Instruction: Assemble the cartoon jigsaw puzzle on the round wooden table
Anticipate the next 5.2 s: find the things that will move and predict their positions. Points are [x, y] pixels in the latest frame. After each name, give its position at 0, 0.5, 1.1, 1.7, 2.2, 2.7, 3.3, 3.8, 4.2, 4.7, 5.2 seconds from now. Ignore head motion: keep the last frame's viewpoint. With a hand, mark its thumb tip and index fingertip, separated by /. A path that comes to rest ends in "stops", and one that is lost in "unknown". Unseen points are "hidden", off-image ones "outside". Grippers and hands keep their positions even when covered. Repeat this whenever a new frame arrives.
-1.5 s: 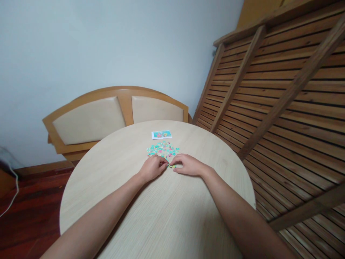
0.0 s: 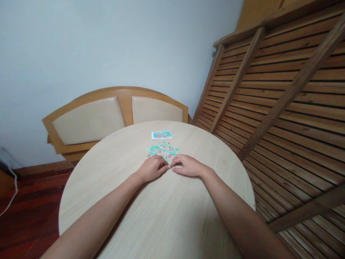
yellow cartoon puzzle piece: hidden [157, 159] [157, 159] [158, 161] [162, 164] [168, 164] [170, 161] [172, 163] [172, 167] stops
left hand: [168, 166]/[168, 167] [147, 154]/[147, 155] [153, 160]/[155, 162] [156, 163]/[160, 162] [163, 160]/[162, 165] [169, 160]/[170, 162] [170, 162]/[166, 162] [167, 170]/[171, 167] [168, 170]/[171, 170] [168, 171]/[171, 170] [168, 177]/[173, 173]
right hand: [173, 170]/[170, 169] [173, 170]/[170, 169] [173, 168]/[169, 168] [173, 167]/[170, 168] [173, 163]/[169, 161] [171, 162]/[169, 162] [169, 164]/[167, 160] [174, 167]/[171, 164] [173, 172]/[171, 168] [174, 168]/[173, 168] [177, 167]/[174, 169]

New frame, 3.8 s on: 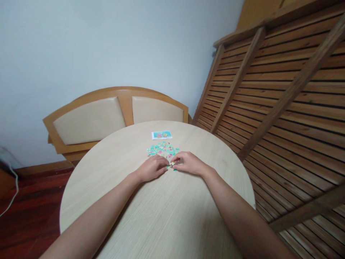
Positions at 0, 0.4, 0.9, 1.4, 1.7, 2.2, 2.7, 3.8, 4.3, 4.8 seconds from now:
green and turquoise puzzle piece: hidden hidden hidden hidden hidden hidden hidden [178, 147] [187, 155] [181, 168]
left hand: [168, 170]/[171, 167] [168, 170]/[171, 171] [168, 171]/[171, 170] [168, 177]/[174, 173] stops
right hand: [174, 167]/[171, 164] [173, 172]/[171, 168] [175, 168]/[173, 168] [177, 167]/[174, 169] [178, 168]/[175, 170] [177, 166]/[175, 168] [183, 160]/[177, 150] [178, 154]/[178, 142] [189, 158]/[186, 157] [185, 171]/[180, 171]

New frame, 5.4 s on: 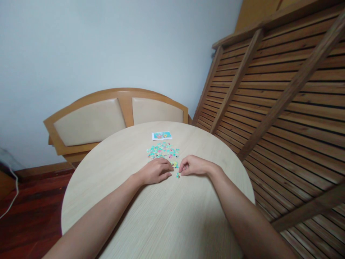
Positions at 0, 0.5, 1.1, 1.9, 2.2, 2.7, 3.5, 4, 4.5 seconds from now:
green and turquoise puzzle piece: [178, 175] [174, 176] [174, 177] [172, 170] [169, 168] [169, 168] stops
left hand: [171, 174]/[174, 172] [176, 184]/[174, 175] [174, 180]/[175, 174] [172, 171]/[171, 171] [169, 167]/[170, 168] [168, 168]/[171, 168] [168, 168]/[171, 169] [169, 169]/[171, 171] [166, 165]/[166, 165]
right hand: [182, 176]/[180, 174] [177, 177]/[175, 177] [179, 170]/[177, 169] [178, 170]/[174, 167] [178, 171]/[174, 168] [177, 173]/[173, 170] stops

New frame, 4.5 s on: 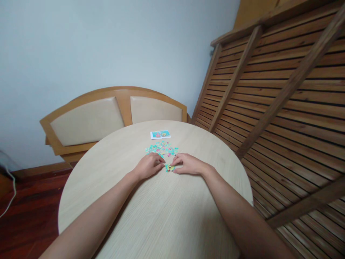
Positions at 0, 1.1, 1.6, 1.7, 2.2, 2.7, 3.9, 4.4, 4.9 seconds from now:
turquoise puzzle piece: hidden hidden hidden hidden [158, 158] [158, 160] [167, 160] [174, 162] [174, 167]
left hand: [164, 164]/[165, 164] [152, 157]/[151, 155] [150, 154]/[151, 153] [156, 157]/[158, 154] [158, 161]/[159, 162] [156, 163]/[161, 159] [170, 160]/[166, 161] [168, 172]/[170, 166] [166, 175]/[170, 171]
right hand: [174, 172]/[169, 169] [174, 165]/[171, 162] [179, 160]/[177, 156] [179, 160]/[177, 155] [172, 172]/[169, 165] [170, 171]/[166, 165] [168, 164]/[167, 160] [176, 166]/[174, 162] [176, 171]/[174, 167]

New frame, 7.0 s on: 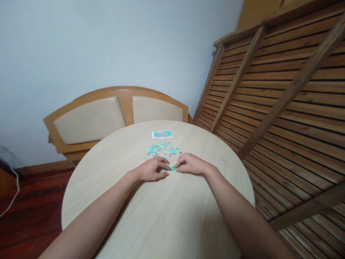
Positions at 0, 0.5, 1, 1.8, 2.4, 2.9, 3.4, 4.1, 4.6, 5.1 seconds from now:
left hand: [167, 175]/[171, 171] [168, 175]/[172, 171] [169, 173]/[172, 171] [155, 157]/[155, 155] [146, 154]/[147, 156] [145, 154]/[144, 155] [144, 153]/[144, 154] [150, 153]/[150, 152] [147, 154]/[150, 154] [146, 155]/[148, 153]
right hand: [176, 171]/[174, 169] [177, 171]/[174, 170] [177, 170]/[174, 170] [173, 165]/[170, 161] [171, 163]/[170, 155] [171, 163]/[169, 156] [171, 161]/[169, 154] [171, 158]/[172, 151] stops

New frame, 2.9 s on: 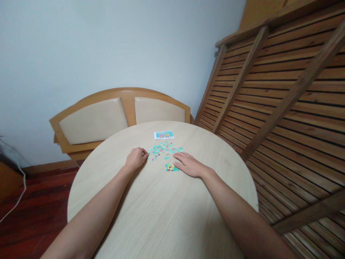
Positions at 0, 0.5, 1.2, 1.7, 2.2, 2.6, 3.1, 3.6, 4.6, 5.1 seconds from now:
small pale puzzle piece: hidden hidden hidden hidden hidden hidden hidden hidden [157, 144] [187, 144]
left hand: [147, 154]/[146, 155] [147, 154]/[146, 155] [152, 153]/[153, 152] [150, 155]/[152, 155] [148, 155]/[150, 154] [151, 157]/[152, 155] [153, 155]/[153, 153] [156, 157]/[158, 153] stops

